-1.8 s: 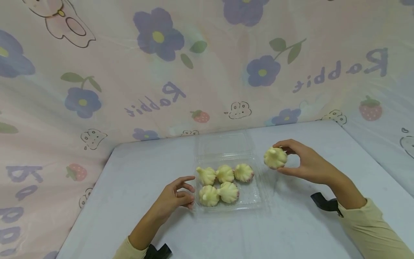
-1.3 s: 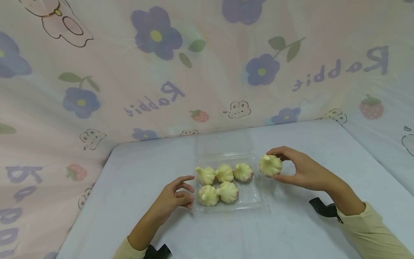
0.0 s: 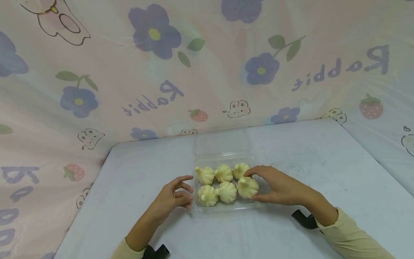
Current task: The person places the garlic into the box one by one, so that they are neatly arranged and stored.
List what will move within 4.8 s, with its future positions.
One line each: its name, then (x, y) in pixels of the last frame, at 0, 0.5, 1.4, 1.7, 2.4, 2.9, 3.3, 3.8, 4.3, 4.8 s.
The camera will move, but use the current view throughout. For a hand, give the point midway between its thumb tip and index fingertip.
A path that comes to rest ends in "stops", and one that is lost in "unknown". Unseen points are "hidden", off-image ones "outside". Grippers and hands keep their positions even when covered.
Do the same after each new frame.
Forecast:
left hand: (194, 188) (195, 189) (195, 189) (195, 188) (195, 188) (195, 188) (193, 180) (193, 152) (195, 145) (195, 144)
right hand: (251, 189) (250, 193) (250, 192) (251, 192) (259, 183) (262, 180) (262, 184) stops

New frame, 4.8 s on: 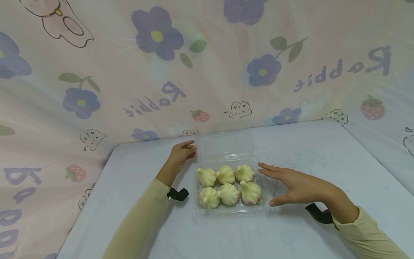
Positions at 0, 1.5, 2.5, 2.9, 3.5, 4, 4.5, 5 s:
clear plastic clamshell box: (228, 178) (228, 165) stops
left hand: (197, 145) (189, 119) (188, 150) (193, 169) (197, 182) (198, 181) (198, 176) (199, 174)
right hand: (265, 187) (263, 183) (264, 175) (269, 168) stops

